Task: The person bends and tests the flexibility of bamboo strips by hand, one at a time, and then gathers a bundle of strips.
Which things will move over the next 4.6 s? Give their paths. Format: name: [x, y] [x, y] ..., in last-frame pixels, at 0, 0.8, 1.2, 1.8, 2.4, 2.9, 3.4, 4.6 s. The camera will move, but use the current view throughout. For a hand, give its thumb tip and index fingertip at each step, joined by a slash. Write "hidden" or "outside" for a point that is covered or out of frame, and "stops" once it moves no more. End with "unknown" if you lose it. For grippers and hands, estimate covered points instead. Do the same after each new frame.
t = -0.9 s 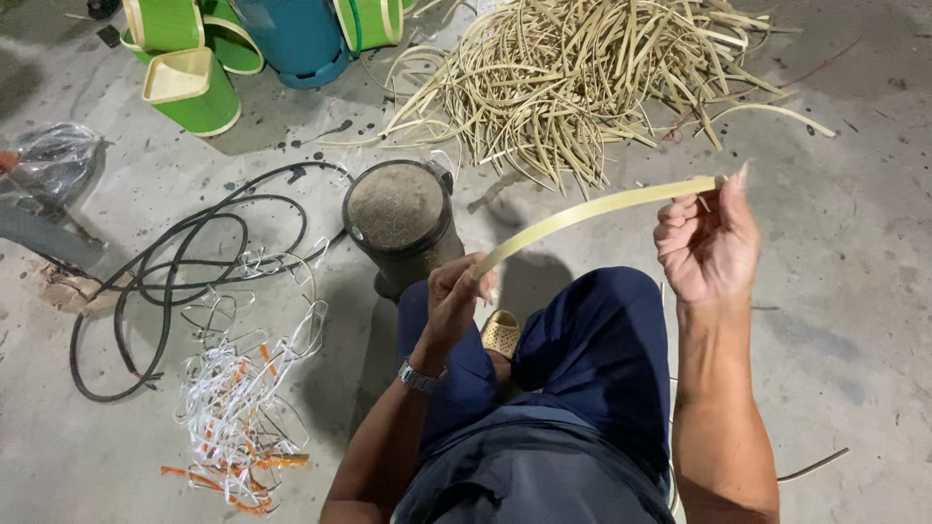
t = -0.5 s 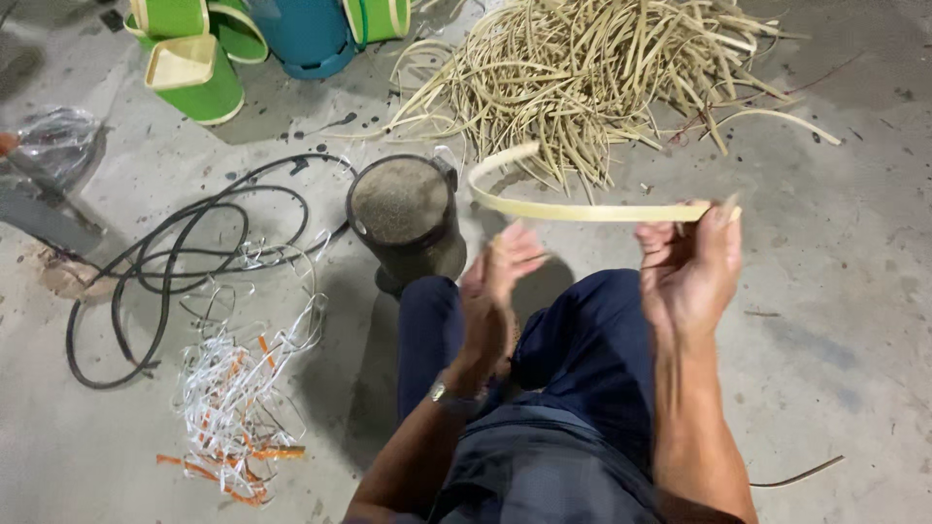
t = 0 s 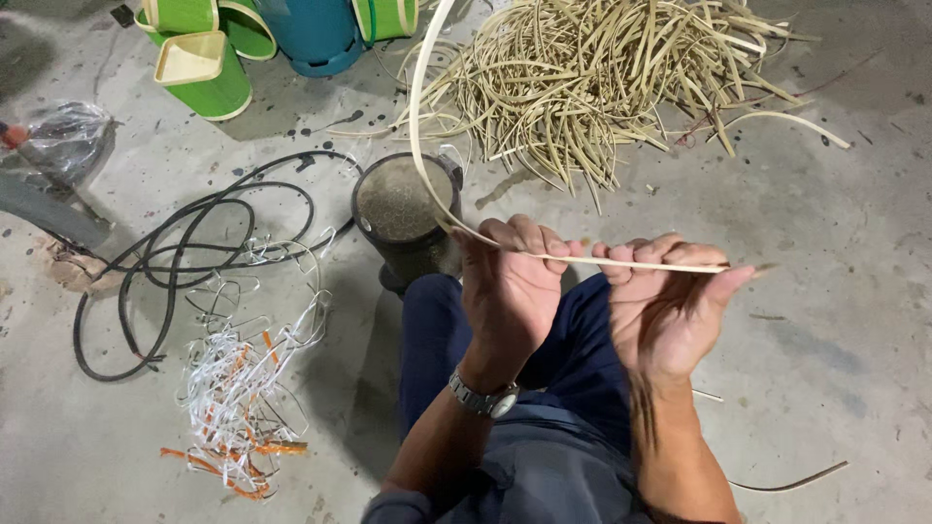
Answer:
curved pale bamboo strip: [466, 230] [478, 230] [481, 229] [485, 225] [486, 215] [495, 210] [479, 200] [442, 203]
left hand: [457, 234]/[511, 253] [457, 232]/[515, 266] [463, 228]/[516, 273] [467, 224]/[515, 271] [470, 214]/[510, 262] [477, 211]/[515, 261] [471, 209]/[510, 224] [426, 198]/[464, 238]
right hand: [746, 271]/[669, 266] [749, 291]/[662, 286] [744, 285]/[659, 285] [737, 279]/[653, 284] [717, 268]/[639, 287] [714, 262]/[641, 284] [708, 256]/[645, 255] [672, 300]/[588, 309]

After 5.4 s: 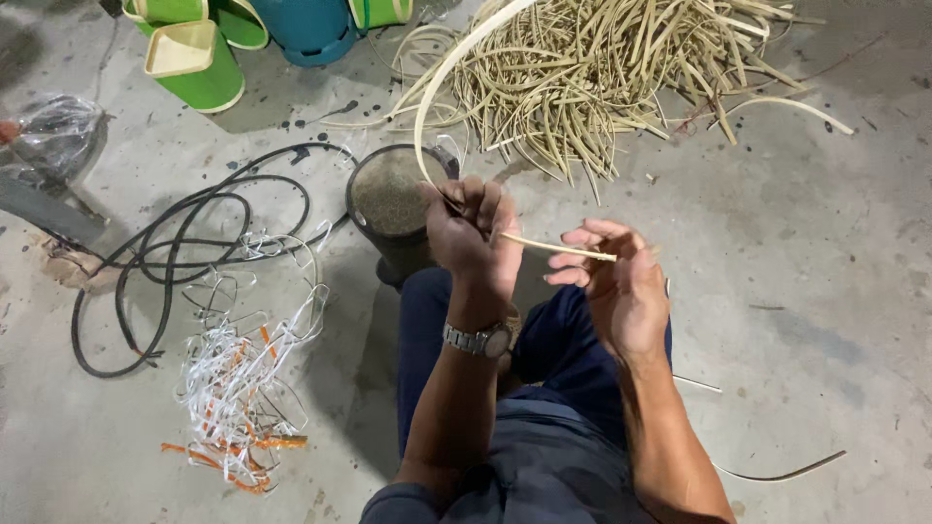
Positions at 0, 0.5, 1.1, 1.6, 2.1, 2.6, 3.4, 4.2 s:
curved pale bamboo strip: [424, 169] [482, 288] [567, 238] [478, 298] [461, 258] [476, 222] [416, 209] [471, 197]
left hand: [418, 186]/[456, 201] [545, 280]/[522, 274] [556, 256]/[560, 238] [563, 197]/[577, 228] [568, 251]/[566, 255] [558, 262]/[552, 238] [458, 237]/[522, 254] [480, 224]/[545, 272]
right hand: [662, 252]/[594, 225] [691, 224]/[657, 233] [643, 212]/[627, 193] [604, 237]/[615, 206] [672, 208]/[653, 170] [675, 201]/[662, 198] [735, 275]/[657, 266] [758, 302]/[663, 302]

